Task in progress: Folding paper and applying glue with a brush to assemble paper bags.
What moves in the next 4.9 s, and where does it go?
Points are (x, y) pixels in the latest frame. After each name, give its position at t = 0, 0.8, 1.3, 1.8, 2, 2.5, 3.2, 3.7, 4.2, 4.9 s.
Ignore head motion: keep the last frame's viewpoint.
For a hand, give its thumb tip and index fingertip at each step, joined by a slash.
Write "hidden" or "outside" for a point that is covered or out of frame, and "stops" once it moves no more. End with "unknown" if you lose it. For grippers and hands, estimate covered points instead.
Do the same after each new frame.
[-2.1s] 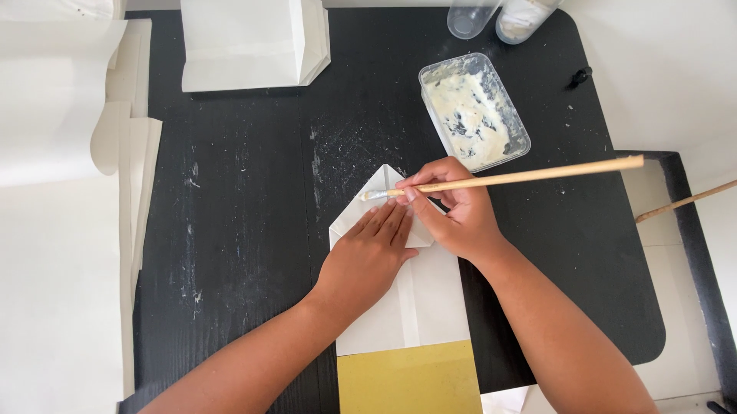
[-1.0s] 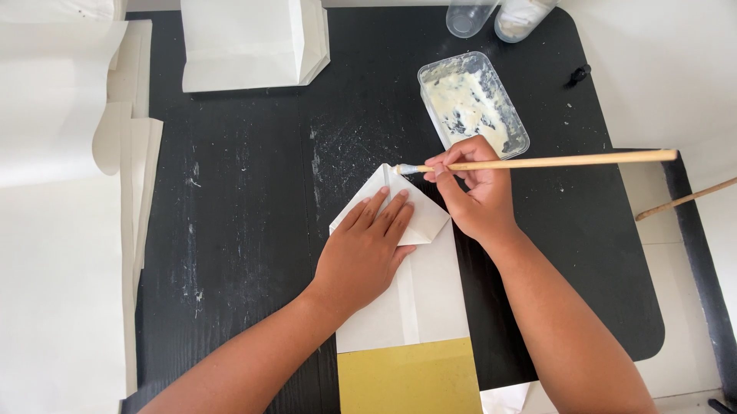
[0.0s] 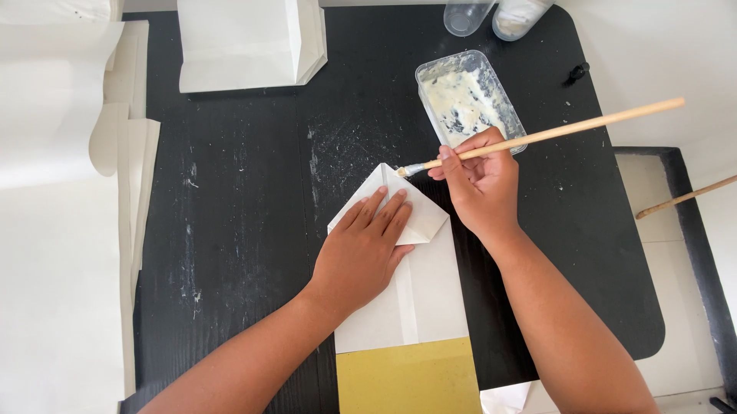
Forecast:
long wooden glue brush: (541, 136) (530, 173) (588, 143) (500, 130) (496, 133) (488, 136) stops
white paper bag: (404, 267) (404, 267) (403, 268) (402, 269) (401, 271) (397, 265) (387, 251) (380, 246) (365, 272) (373, 276)
yellow cardboard template: (407, 375) (407, 375) (407, 375) (407, 375) (407, 375) (407, 375) (407, 375) (391, 374) (400, 387) (405, 384)
left hand: (414, 247)/(407, 207) (414, 248)/(407, 208) (414, 247)/(407, 207) (414, 249)/(408, 207) (417, 252)/(409, 206) (402, 222)/(382, 180) (386, 220)/(344, 155) (368, 204)/(325, 137) (357, 204)/(344, 149) (363, 213)/(364, 164)
right hand: (442, 148)/(456, 154) (430, 171)/(443, 177) (500, 139)/(505, 136) (510, 124)/(499, 85) (508, 121)/(485, 98) (485, 127)/(482, 111) (389, 229)/(409, 177) (384, 209)/(409, 158) (366, 235)/(380, 175) (370, 230)/(385, 170)

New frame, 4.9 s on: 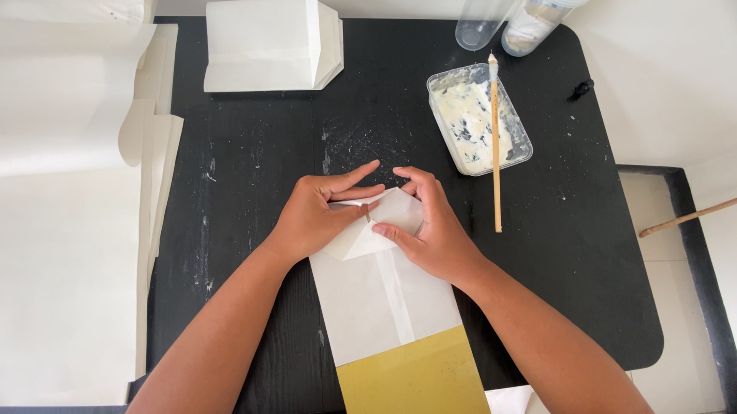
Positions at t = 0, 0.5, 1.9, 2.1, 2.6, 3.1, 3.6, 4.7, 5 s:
white paper bag: (381, 273) (390, 261) (398, 260) (399, 258) (399, 256) (395, 255) (374, 235) (347, 219) (346, 215)
yellow cardboard template: (410, 374) (410, 367) (411, 369) (413, 369) (410, 370) (405, 369) (380, 348) (348, 343) (348, 333)
left hand: (374, 211)/(377, 165) (374, 203)/(385, 159) (363, 196)/(363, 149) (358, 185)/(360, 156) (391, 211)/(376, 189) (360, 184)/(345, 155) (373, 215)/(371, 188) (338, 200)/(339, 172) (341, 189)/(338, 172)
right hand: (379, 228)/(397, 172) (395, 210)/(416, 160) (402, 198)/(428, 161) (404, 196)/(429, 161) (402, 199)/(435, 159) (401, 198)/(430, 164) (394, 211)/(398, 176) (354, 192)/(347, 169) (353, 192)/(348, 175)

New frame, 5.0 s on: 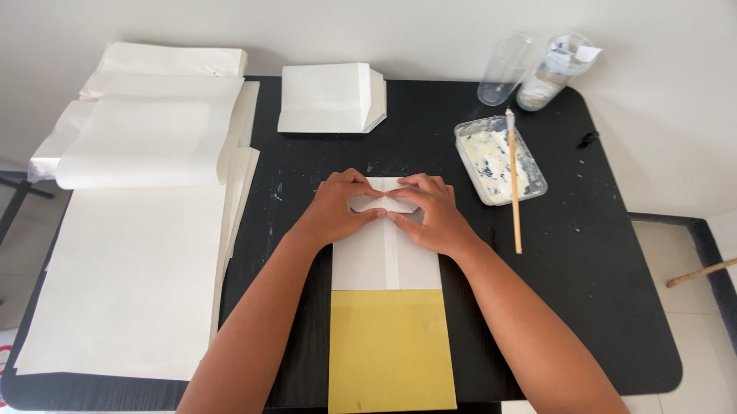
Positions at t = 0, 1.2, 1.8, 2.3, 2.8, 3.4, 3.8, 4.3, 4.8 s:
white paper bag: (385, 236) (384, 236) (386, 236) (385, 236) (384, 237) (385, 236) (383, 237) (386, 239) (396, 249)
yellow cardboard template: (389, 328) (388, 327) (390, 331) (389, 330) (389, 330) (389, 329) (388, 330) (388, 332) (390, 346)
left hand: (382, 213)/(380, 199) (375, 211)/(364, 186) (378, 212)/(375, 196) (376, 213)/(369, 196) (378, 215)/(378, 200) (365, 220)/(367, 193) (367, 213)/(365, 181) (373, 210)/(367, 178) (386, 209)/(382, 174)
right hand: (391, 216)/(387, 202) (400, 216)/(393, 201) (411, 219)/(390, 200) (410, 229)/(383, 207) (415, 226)/(389, 199) (398, 223)/(386, 202) (389, 216)/(385, 205) (397, 204)/(391, 204) (409, 204)/(409, 207)

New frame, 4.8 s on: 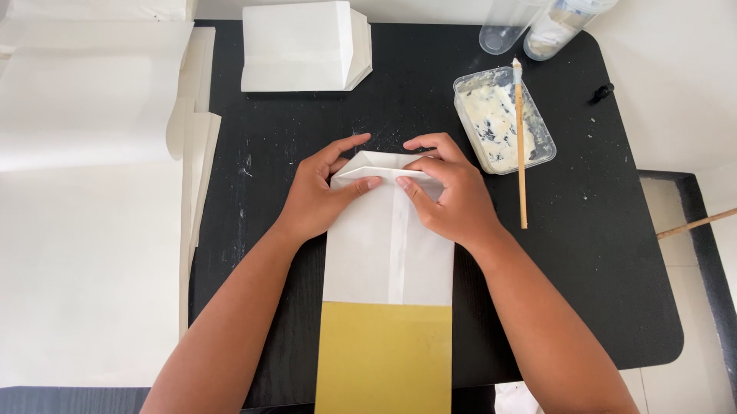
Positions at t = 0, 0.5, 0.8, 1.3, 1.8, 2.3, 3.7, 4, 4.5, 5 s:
white paper bag: (388, 230) (419, 196) (452, 156) (428, 164) (434, 159) (438, 158) (441, 98) (373, 149) (358, 141) (362, 111)
yellow cardboard template: (385, 339) (352, 303) (349, 215) (326, 209) (328, 207) (329, 207) (362, 224) stops
left hand: (376, 184)/(370, 141) (374, 248)/(389, 213) (326, 192)/(333, 179) (304, 143)/(288, 170) (302, 140)/(293, 169) (304, 142)/(295, 169) (382, 213)/(378, 135) (338, 173)/(372, 157) (318, 144)/(320, 141) (347, 171)/(367, 184)
right hand: (402, 177)/(402, 181) (468, 143)/(473, 154) (551, 115)/(561, 109) (520, 125)/(512, 141) (538, 119)/(524, 136) (543, 118)/(529, 137) (532, 143)/(527, 98) (433, 190)/(435, 129) (411, 176)/(416, 162) (447, 168)/(413, 159)

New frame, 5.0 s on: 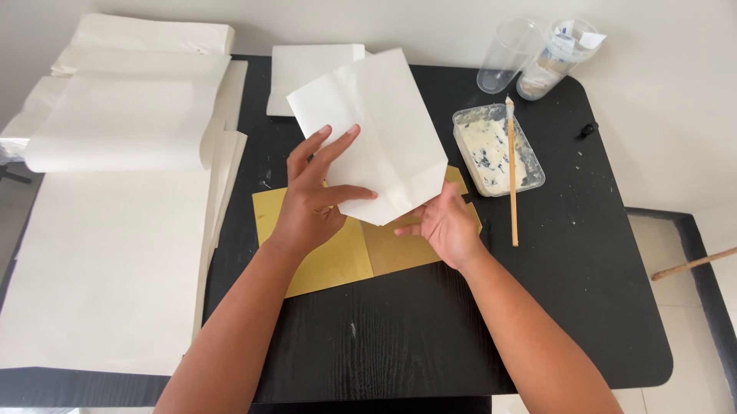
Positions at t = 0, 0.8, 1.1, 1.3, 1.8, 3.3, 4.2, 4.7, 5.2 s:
white paper bag: (371, 133) (389, 139) (356, 123) (285, 38) (314, 79) (331, 74) stops
white paper sheet: (124, 122) (124, 122) (124, 122) (124, 122) (124, 122) (124, 122) (59, 168) (104, 184) (121, 219)
left hand: (355, 184)/(372, 194) (385, 212)/(401, 188) (314, 152)/(342, 133) (271, 94)/(307, 50) (357, 96)/(363, 67) (411, 99)/(388, 68) (142, 217)/(137, 213) (56, 239)/outside (37, 292)/outside
right hand: (443, 184)/(413, 177) (419, 180)/(428, 171) (415, 190)/(399, 181) (396, 205)/(383, 207) (384, 216)/(376, 222) (371, 237)/(367, 232) (372, 245)/(363, 218) (354, 249)/(345, 228) (180, 259)/(182, 192)

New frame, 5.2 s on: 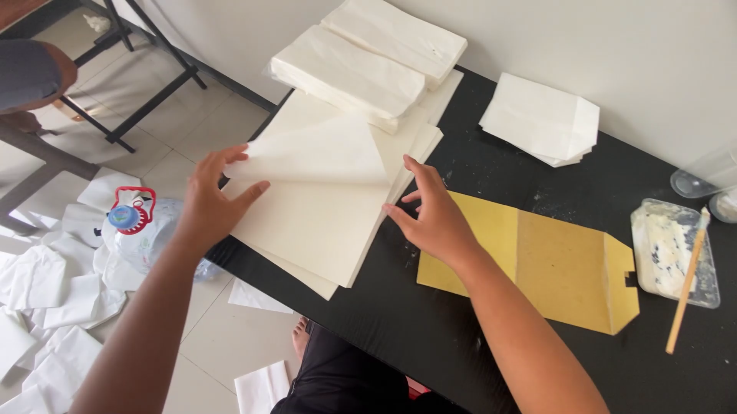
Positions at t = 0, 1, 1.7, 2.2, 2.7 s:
white paper sheet: (311, 155) (306, 190) (269, 267) (349, 246) (535, 272)
left hand: (267, 185)/(245, 154) (233, 210)/(238, 223) (158, 263)/(138, 258) (197, 198)/(188, 207) (387, 189)/(380, 204)
right hand: (386, 212)/(407, 161) (375, 211)/(369, 194) (379, 208)/(384, 185) (520, 220)/(518, 208) (714, 278)/(722, 234)

